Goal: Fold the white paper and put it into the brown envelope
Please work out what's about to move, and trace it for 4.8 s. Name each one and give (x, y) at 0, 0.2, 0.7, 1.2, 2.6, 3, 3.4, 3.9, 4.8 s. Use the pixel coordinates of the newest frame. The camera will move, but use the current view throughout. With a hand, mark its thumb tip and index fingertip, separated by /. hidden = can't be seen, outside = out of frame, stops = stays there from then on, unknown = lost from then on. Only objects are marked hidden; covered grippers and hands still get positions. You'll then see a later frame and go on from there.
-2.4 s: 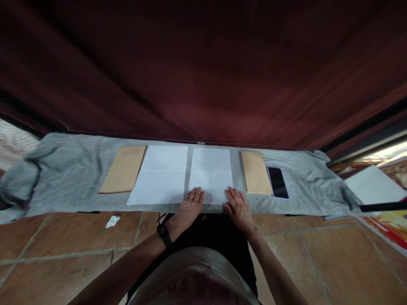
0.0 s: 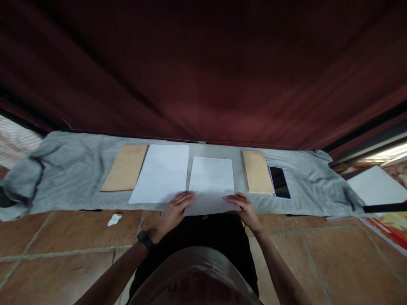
white sheet of paper: (212, 184) (212, 180) (212, 175) (212, 172) stops
left hand: (183, 208)/(196, 201) (190, 201)/(197, 195) (195, 180)/(192, 186) (195, 174)/(192, 177) (195, 166)/(192, 168) (196, 166)/(195, 163) (211, 174)/(212, 165) stops
right hand: (233, 206)/(226, 201) (234, 198)/(230, 197) (232, 183)/(231, 186) (231, 177)/(232, 181) (213, 175)/(215, 166) (212, 175)/(215, 166) (215, 175)/(215, 166) (211, 166)/(213, 160) (216, 176)/(218, 166)

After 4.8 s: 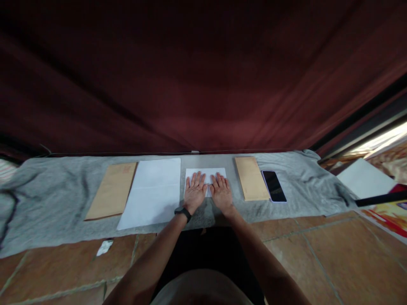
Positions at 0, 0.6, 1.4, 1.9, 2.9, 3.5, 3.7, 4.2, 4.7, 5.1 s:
left hand: (205, 186)/(205, 176) (205, 179)/(201, 170) (200, 185)/(197, 175) (200, 185)/(196, 174) (201, 193)/(200, 182) (202, 193)/(200, 181) (202, 194)/(200, 181) (204, 194)/(204, 182) (209, 193)/(209, 182) (209, 188)/(209, 177)
right hand: (211, 187)/(212, 177) (211, 186)/(212, 176) (205, 182)/(206, 173) (216, 179)/(220, 170) (216, 180)/(220, 170) (217, 180)/(221, 170) (210, 181)/(213, 172) (212, 183)/(215, 173) stops

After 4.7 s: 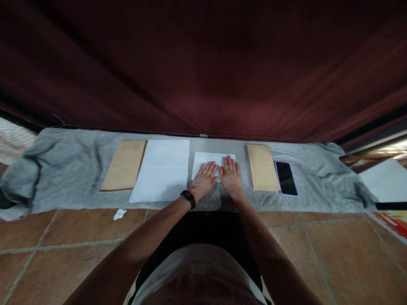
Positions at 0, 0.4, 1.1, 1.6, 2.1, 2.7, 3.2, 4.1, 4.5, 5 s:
left hand: (216, 178)/(217, 167) (217, 173)/(218, 163) (209, 165)/(209, 155) (209, 165)/(205, 154) (206, 175)/(200, 163) (201, 174)/(194, 167) (197, 170)/(195, 167) (205, 175)/(202, 168) (202, 172)/(198, 159) (203, 172)/(201, 160)
right hand: (221, 169)/(224, 159) (222, 168)/(224, 159) (212, 166)/(213, 158) (224, 166)/(229, 157) (228, 171)/(235, 162) (230, 176)/(236, 166) (230, 176)/(236, 166) (232, 174)/(228, 172) (229, 192)/(225, 194) (219, 182)/(220, 171)

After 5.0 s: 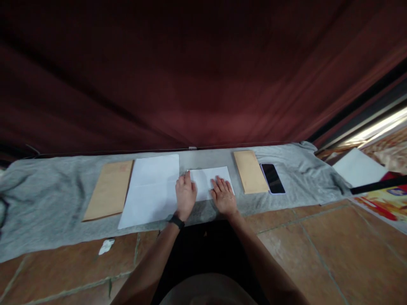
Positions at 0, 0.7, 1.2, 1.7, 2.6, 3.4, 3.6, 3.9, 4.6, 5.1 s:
left hand: (195, 184)/(191, 172) (211, 190)/(211, 179) (212, 190)/(212, 178) (212, 190)/(213, 179) (211, 190)/(212, 178) (209, 185)/(208, 175) (206, 185)/(203, 174) (208, 185)/(206, 174) stops
right hand: (212, 192)/(212, 181) (215, 191)/(213, 180) (215, 191)/(213, 180) (215, 190)/(214, 180) (217, 189)/(214, 180) (213, 181)/(212, 172) (215, 181)/(217, 171) (216, 180)/(218, 171) (213, 178)/(213, 169) (214, 185)/(212, 175)

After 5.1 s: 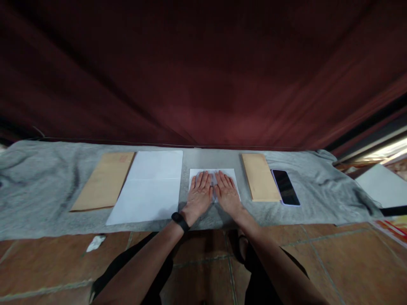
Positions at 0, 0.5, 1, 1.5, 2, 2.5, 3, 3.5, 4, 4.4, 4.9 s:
left hand: (210, 189)/(210, 177) (213, 185)/(214, 173) (216, 185)/(214, 173) (214, 187)/(213, 174) (209, 185)/(209, 173) (201, 184)/(195, 173) (217, 189)/(215, 176) (211, 185)/(213, 174) (211, 183)/(210, 171) (209, 184)/(207, 171) (204, 184)/(200, 171)
right hand: (217, 187)/(216, 175) (217, 184)/(215, 174) (220, 183)/(223, 171) (222, 183)/(226, 172) (216, 186)/(215, 175) (221, 184)/(225, 173) (222, 184)/(226, 173) (215, 184)/(214, 174) (215, 182)/(217, 171) (219, 182)/(223, 170) (223, 183)/(229, 171)

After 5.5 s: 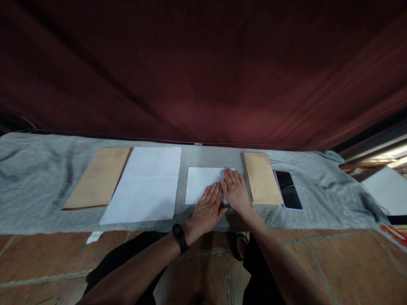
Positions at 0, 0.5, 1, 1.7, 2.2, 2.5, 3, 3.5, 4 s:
left hand: (226, 208)/(223, 190) (230, 227)/(224, 203) (227, 221)/(218, 198) (217, 199)/(218, 185) (210, 193)/(211, 179) (205, 190)/(204, 176) (206, 185)/(203, 171) (210, 191)/(212, 175) (205, 187)/(202, 173)
right hand: (222, 183)/(223, 172) (212, 184)/(211, 173) (215, 195)/(212, 183) (219, 192)/(218, 178) (223, 190)/(225, 176) (224, 189)/(230, 176) (223, 185)/(226, 172) (211, 191)/(212, 177) (218, 189)/(224, 175)

